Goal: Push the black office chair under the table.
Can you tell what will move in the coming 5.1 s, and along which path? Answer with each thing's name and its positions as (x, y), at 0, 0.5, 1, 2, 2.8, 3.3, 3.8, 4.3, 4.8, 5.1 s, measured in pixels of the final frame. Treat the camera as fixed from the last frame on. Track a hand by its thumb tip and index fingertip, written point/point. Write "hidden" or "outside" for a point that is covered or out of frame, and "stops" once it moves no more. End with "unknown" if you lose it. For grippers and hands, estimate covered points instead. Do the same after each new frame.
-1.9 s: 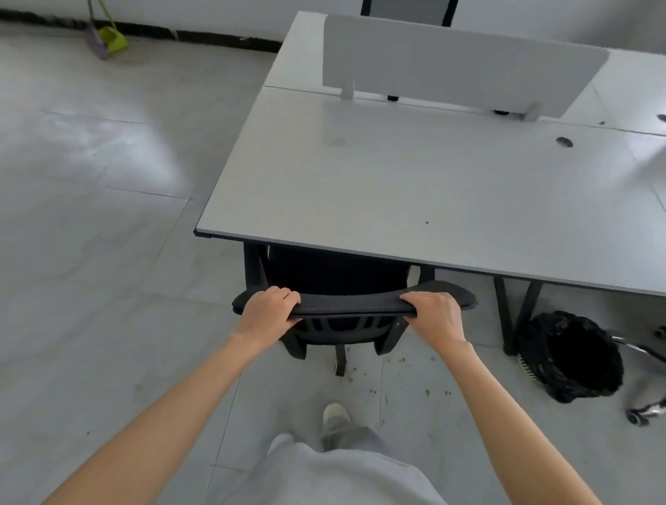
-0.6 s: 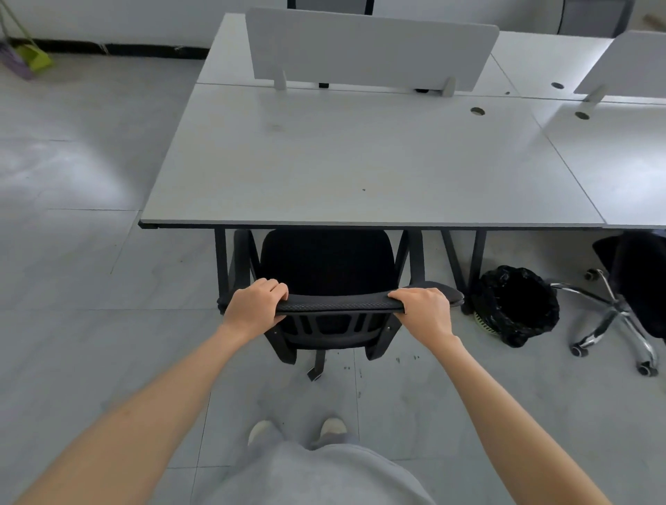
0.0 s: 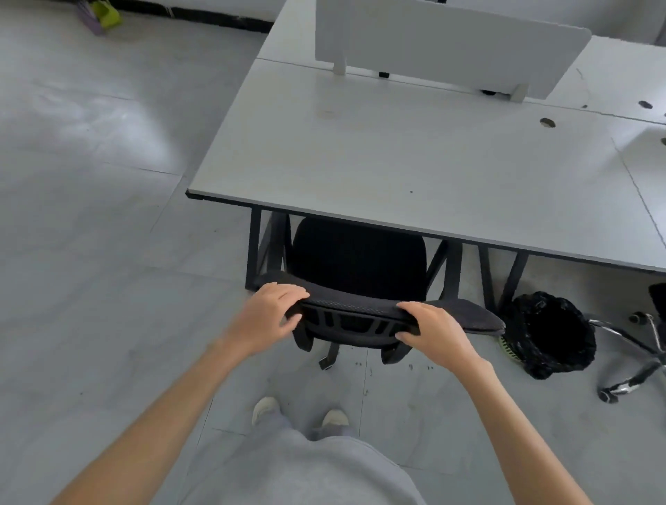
black mesh office chair: (359, 292) (393, 300) (393, 300) hidden hidden hidden hidden hidden hidden hidden
left hand: (301, 310)/(306, 293) (103, 392)/(108, 376) outside outside outside outside outside outside outside outside
right hand: (397, 327)/(397, 303) (192, 306)/(178, 307) (119, 203)/(103, 200) (120, 25)/(112, 18) outside outside outside outside outside outside

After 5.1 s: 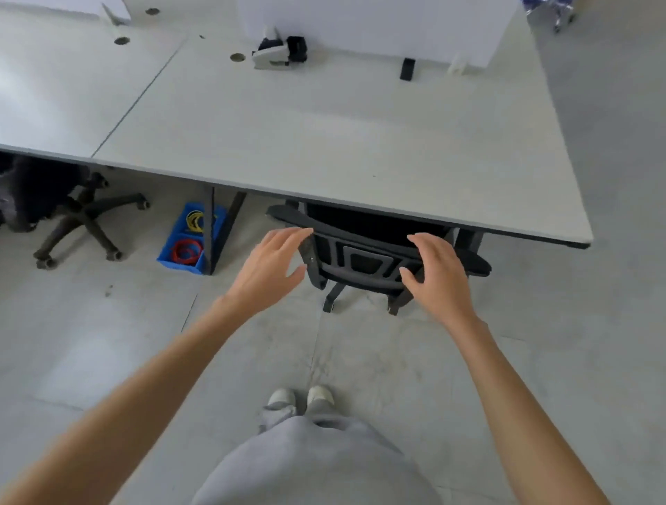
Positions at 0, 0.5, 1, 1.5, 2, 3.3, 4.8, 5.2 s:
black mesh office chair: (369, 250) (367, 256) (356, 265) (356, 266) (336, 271) (340, 267) hidden hidden
left hand: (305, 262)/(307, 229) (299, 241)/(300, 230) (271, 274)/(277, 263) (286, 268)/(296, 263) (271, 292)/(277, 276) (219, 315)/(228, 303) outside outside
right hand: (403, 267)/(411, 239) (390, 266)/(392, 249) (397, 301)/(385, 281) (400, 307)/(400, 295) (373, 323)/(372, 307) (324, 306)/(324, 282) outside outside

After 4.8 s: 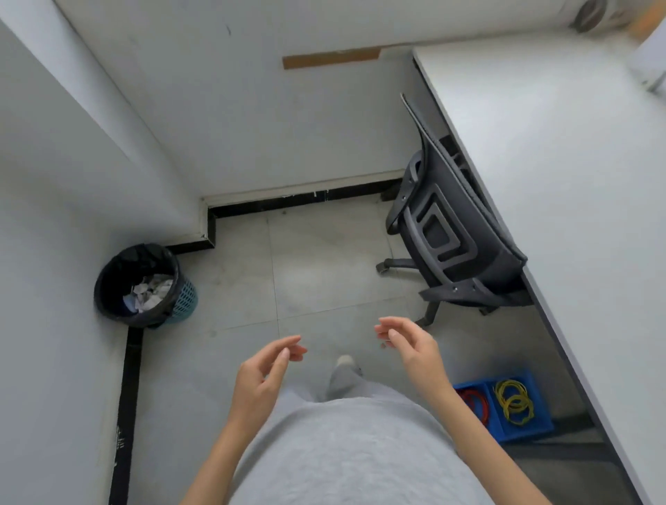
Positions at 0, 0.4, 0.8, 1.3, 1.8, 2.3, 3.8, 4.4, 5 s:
black office chair with grey mesh back: (458, 229) (458, 229) (448, 243) (449, 266) (436, 256) (432, 258) (397, 257) (411, 256) (444, 270)
left hand: (288, 352)/(302, 341) (282, 211)/(293, 208) (382, 93)/(393, 104) (415, 142)/(423, 134) (382, 142)/(390, 135) (363, 153)/(370, 145) (305, 143)/(312, 153) (330, 141)/(336, 144) (400, 164)/(412, 157)
right hand: (390, 332)/(379, 324) (382, 168)/(375, 162) (448, 156)/(457, 154) (462, 222)/(475, 222) (413, 220)/(425, 220) (386, 232)/(399, 239) (321, 265)/(328, 254) (344, 250)/(349, 242) (457, 248)/(456, 248)

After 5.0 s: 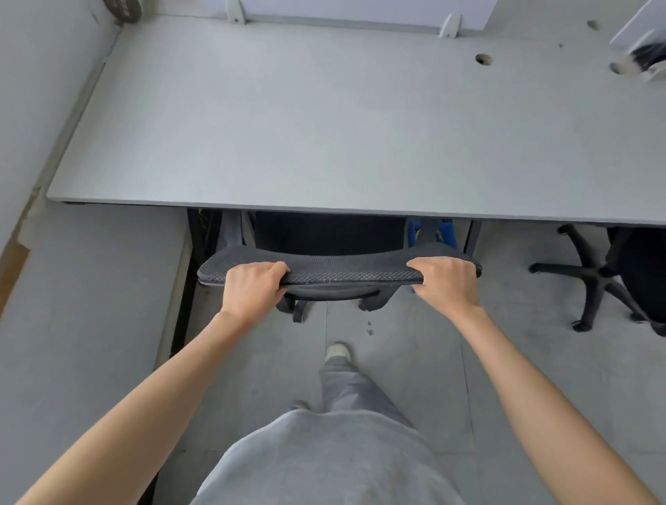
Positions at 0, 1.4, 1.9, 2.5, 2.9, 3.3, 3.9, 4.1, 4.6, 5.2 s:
black mesh office chair: (637, 271) (637, 271) (637, 271) (637, 271) (637, 271) (637, 271) outside outside outside outside
black office chair with grey mesh back: (335, 260) (362, 230) (323, 238) stops
left hand: (276, 295)/(277, 280) (334, 252)/(344, 251) (522, 392)/(545, 408) outside outside outside outside outside outside outside
right hand: (421, 280)/(416, 279) (426, 248)/(424, 232) outside/(533, 504) outside outside outside outside outside outside outside

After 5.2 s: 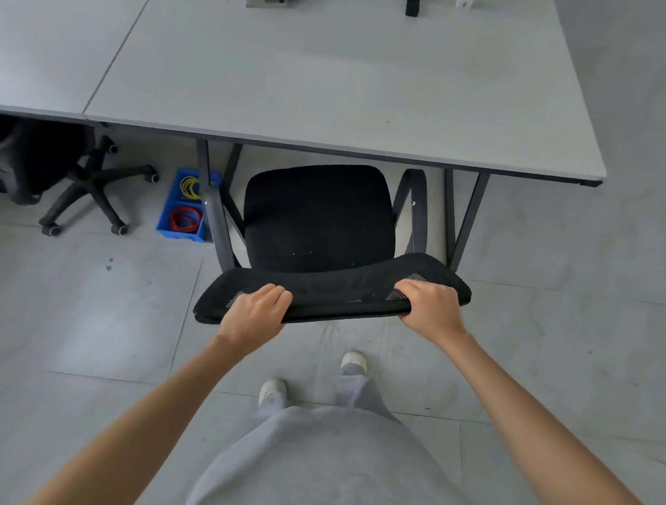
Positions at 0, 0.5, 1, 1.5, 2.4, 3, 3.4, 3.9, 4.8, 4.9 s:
black mesh office chair: (325, 250) (322, 260) (335, 227) (355, 210) (347, 210) (306, 225) stops
left hand: (271, 323)/(273, 314) (233, 326)/(233, 313) (265, 245)/(265, 234) (314, 200)/(316, 185) (335, 156)/(330, 162) (501, 232)/(511, 242) outside outside outside outside
right hand: (405, 310)/(399, 296) (363, 342)/(365, 325) (376, 263)/(381, 258) (421, 190)/(420, 181) (395, 177)/(406, 173) (535, 339)/(536, 321) outside outside outside outside

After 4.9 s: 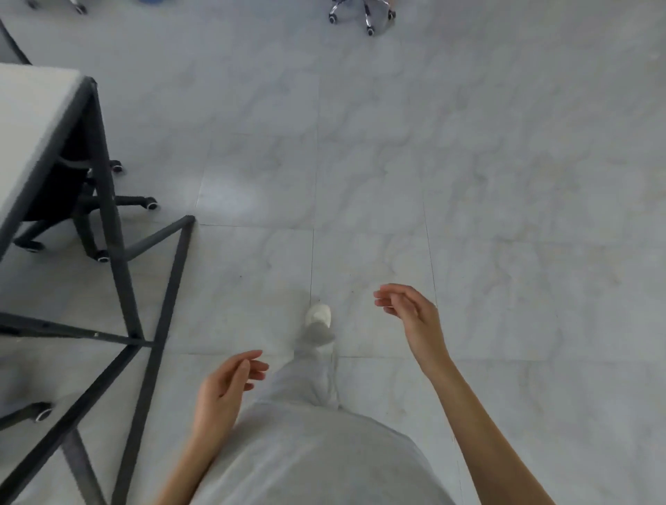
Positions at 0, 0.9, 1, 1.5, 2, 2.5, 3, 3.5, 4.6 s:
black mesh office chair: (54, 193) (54, 193) (54, 193) (54, 193) (54, 193) (54, 193) (54, 193) (42, 198) (30, 176)
left hand: (244, 364)/(263, 356) (250, 16)/(259, 4) (234, 6)/outside outside outside outside outside outside outside
right hand: (392, 298)/(378, 293) (321, 33)/(312, 28) outside outside outside outside outside outside outside

